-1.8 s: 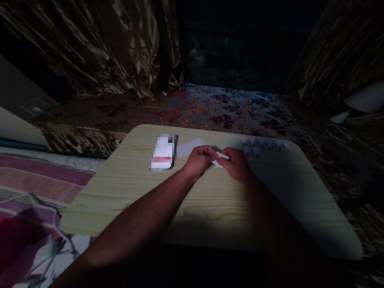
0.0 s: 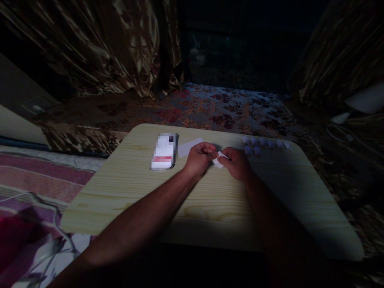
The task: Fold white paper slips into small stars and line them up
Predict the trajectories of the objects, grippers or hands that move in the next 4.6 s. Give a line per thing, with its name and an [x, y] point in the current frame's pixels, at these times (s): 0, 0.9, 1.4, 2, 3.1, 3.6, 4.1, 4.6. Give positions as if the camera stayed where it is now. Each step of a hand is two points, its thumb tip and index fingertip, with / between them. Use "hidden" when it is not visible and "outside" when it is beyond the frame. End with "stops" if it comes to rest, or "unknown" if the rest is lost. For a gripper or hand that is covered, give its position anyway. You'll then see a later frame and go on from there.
small folded white paper: [220, 159] [220, 158] [223, 154] [223, 152] [220, 153] [219, 154] [217, 150] [214, 149]
left hand: [220, 155]/[214, 150] [214, 144]/[212, 147] [217, 149]/[213, 150] [216, 150]/[214, 152] [218, 152]/[215, 156] [217, 150]/[215, 152] [221, 154]/[217, 153] [218, 150]/[214, 154]
right hand: [218, 158]/[221, 162] [219, 157]/[221, 160] [223, 152]/[223, 155] [224, 150]/[226, 155] [223, 149]/[225, 151] [224, 152]/[226, 154] [223, 153]/[225, 154] [221, 153]/[222, 150]

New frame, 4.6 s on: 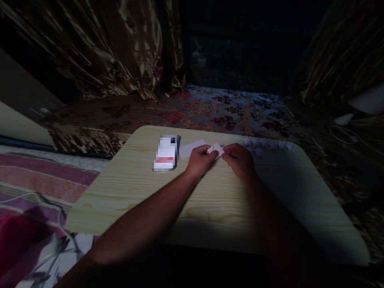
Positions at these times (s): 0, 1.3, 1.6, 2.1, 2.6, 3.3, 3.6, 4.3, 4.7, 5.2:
right hand: [223, 155]/[224, 152] [224, 156]/[222, 156] [223, 157]/[221, 158] [223, 158]/[219, 161] [222, 159]/[218, 162] [222, 154]/[222, 157] stops

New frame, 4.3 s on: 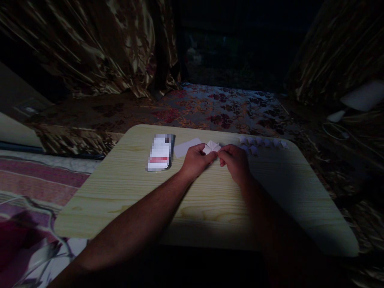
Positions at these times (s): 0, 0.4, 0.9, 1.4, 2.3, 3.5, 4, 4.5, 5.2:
left hand: [217, 153]/[214, 154] [218, 154]/[215, 153] [215, 152]/[214, 155] [215, 153]/[215, 155] [217, 153]/[214, 154] [216, 153]/[214, 154] [216, 154]/[214, 154] [217, 155]/[214, 155] [212, 147]/[212, 148]

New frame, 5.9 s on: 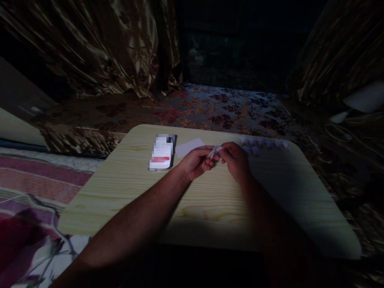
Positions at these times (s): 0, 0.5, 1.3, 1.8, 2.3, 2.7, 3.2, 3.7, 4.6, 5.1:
left hand: [215, 153]/[219, 151] [215, 152]/[215, 145] [216, 151]/[213, 143] [217, 154]/[213, 149] [216, 155]/[215, 148] [216, 154]/[216, 151] [216, 153]/[215, 150] [217, 153]/[215, 151] [217, 151]/[213, 147] [216, 151]/[213, 147]

